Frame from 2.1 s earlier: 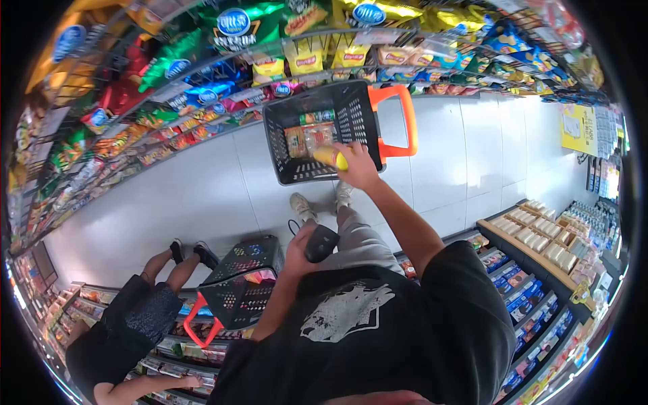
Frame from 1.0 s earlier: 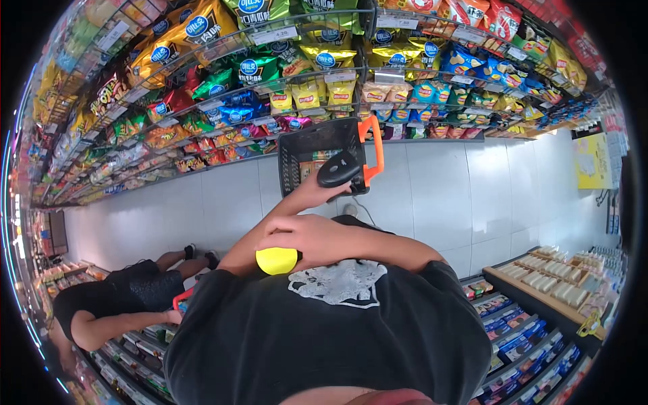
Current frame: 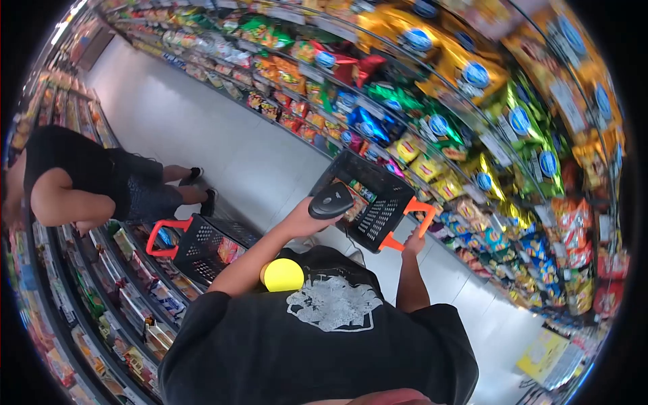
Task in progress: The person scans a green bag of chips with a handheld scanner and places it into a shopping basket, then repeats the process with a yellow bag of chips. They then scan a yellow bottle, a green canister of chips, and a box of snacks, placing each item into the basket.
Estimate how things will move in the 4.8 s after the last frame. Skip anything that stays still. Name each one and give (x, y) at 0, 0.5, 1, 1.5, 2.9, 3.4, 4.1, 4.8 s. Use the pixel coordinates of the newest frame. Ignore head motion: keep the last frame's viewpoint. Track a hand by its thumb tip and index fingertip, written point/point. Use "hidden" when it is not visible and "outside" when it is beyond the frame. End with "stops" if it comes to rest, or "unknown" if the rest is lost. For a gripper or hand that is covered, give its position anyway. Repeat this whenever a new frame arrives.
black handheld barcode scanner: (330, 201) (228, 153) (193, 116) (169, 87) (129, 66) (114, 63) (111, 56) (102, 60)
black shopping basket with orange handle: (367, 200) (302, 154) (242, 120) (200, 101) (160, 74) (154, 69) (141, 62) (159, 73)
yellow chip canister: (281, 274) (226, 242) (190, 201) (164, 155) (131, 99) (116, 94) (112, 75) (104, 80)
left hand: (338, 220)/(338, 216) (237, 162)/(236, 162) (199, 122)/(200, 122) (170, 92)/(172, 90) (131, 64)/(132, 66) (117, 61)/(118, 63) (114, 52)/(114, 55) (104, 58)/(105, 59)
right hand: (419, 225)/(413, 232) (346, 168)/(339, 179) (255, 122)/(253, 127) (199, 94)/(200, 97) (157, 67)/(159, 67) (150, 64)/(152, 65) (138, 54)/(139, 53) (96, 57)/(96, 57)

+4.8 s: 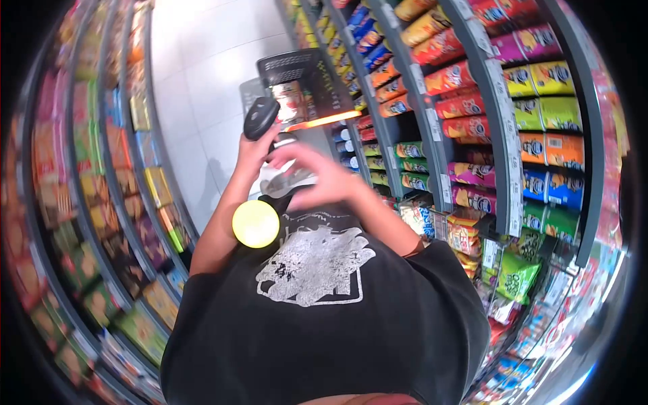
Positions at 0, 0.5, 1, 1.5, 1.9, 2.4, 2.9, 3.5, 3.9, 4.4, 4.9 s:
black handheld barcode scanner: (261, 117) (250, 49) (266, 46) (276, 14) (277, 36) (241, 33) (231, 26) (241, 44) (248, 53) (234, 62) (233, 53)
black shopping basket with orange handle: (302, 89) (302, 89) (302, 89) (302, 89) (302, 89) (293, 72) stops
yellow chip canister: (256, 224) (356, 32) (414, 21) stops
green chip canister: (303, 128) (303, 128) (303, 128) (303, 128) (303, 128) (303, 128) (303, 128) (303, 128) (303, 128) (303, 128) (299, 78)
left hand: (277, 128)/(276, 127) (262, 57)/(260, 60) (276, 53)/(273, 58) (278, 21)/(277, 24) (265, 40)/(271, 42) (237, 43)/(241, 39) (220, 31)/(233, 28) (232, 46)/(244, 45) (241, 61)/(250, 58) (241, 63)/(242, 70) (230, 54)/(238, 59)
right hand: (293, 209)/(274, 160) (368, 20)/(378, 12) outside/(421, 2) outside/(419, 2) (296, 73)/(309, 86) (309, 76)/(307, 82) (274, 95)/(290, 100) (279, 71)/(280, 73) (296, 84)/(306, 88) (305, 94)/(312, 95) (299, 80)/(306, 81)

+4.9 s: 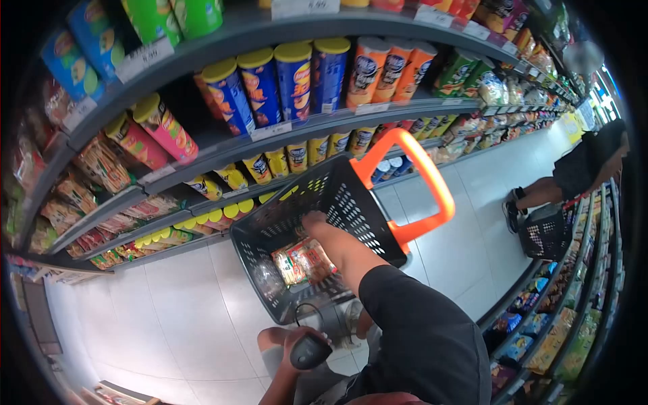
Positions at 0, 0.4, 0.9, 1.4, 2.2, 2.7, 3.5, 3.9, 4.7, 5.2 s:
black handheld barcode scanner: (309, 351) (327, 393) outside outside (537, 311) (531, 319) outside outside hidden hidden
black shopping basket with orange handle: (314, 239) (314, 239) (314, 239) (314, 239) (314, 239) (314, 239) (305, 251) (289, 256) (223, 269) (190, 274)
green chip canister: (304, 230) (322, 269) (588, 198) (550, 120) (458, 65) (447, 65) hidden hidden hidden hidden
left hand: (317, 359)/(318, 341) (340, 401)/(333, 388) outside outside (555, 287)/(539, 301) (549, 304)/(536, 304) outside outside outside unknown
right hand: (307, 230)/(306, 219) (336, 285)/(350, 250) (577, 218)/(592, 167) (568, 134)/(566, 140) (454, 71)/(461, 51) (445, 67)/(451, 53) (402, 183)/(407, 194) (382, 194)/(387, 205) (260, 238)/(264, 249) (187, 253)/(191, 262)

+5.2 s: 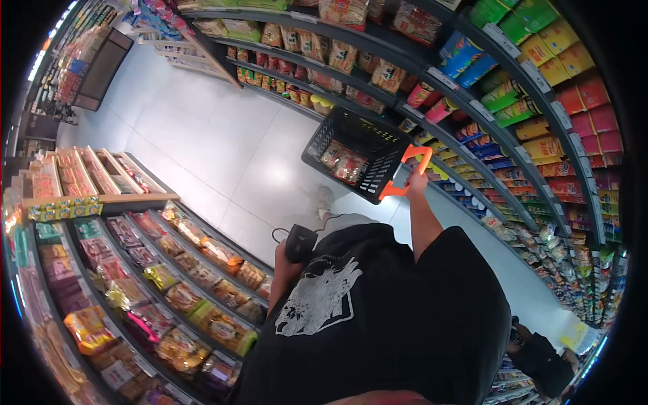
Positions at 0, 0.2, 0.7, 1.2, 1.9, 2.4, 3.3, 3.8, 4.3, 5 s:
black handheld barcode scanner: (300, 244) (271, 207) (271, 173) (241, 139) (228, 126) (254, 144) (255, 145) (264, 145) (275, 141) (240, 137)
black shopping basket with orange handle: (356, 154) (340, 149) (321, 142) (327, 140) stops
red and clear rice cracker bag: (350, 166) (350, 166) (350, 166) (350, 166) (350, 166) (350, 166) (350, 166) (350, 166) (326, 146) (310, 112)
left hand: (309, 251)/(304, 243) (279, 214)/(273, 207) (274, 188)/(275, 173) (234, 151)/(242, 135) (229, 137)/(232, 131) (245, 160)/(261, 139) (255, 151)/(263, 143) (275, 146)/(281, 147) (283, 143)/(287, 145) (241, 146)/(250, 142)
right hand: (415, 166)/(413, 170) (398, 152)/(397, 157) (370, 142)/(369, 145) (350, 178)/(358, 181) (324, 188)/(327, 188) (329, 189)/(331, 190) (323, 155)/(325, 155) (325, 151)/(339, 155) (317, 152)/(337, 155) (314, 131)/(327, 131)

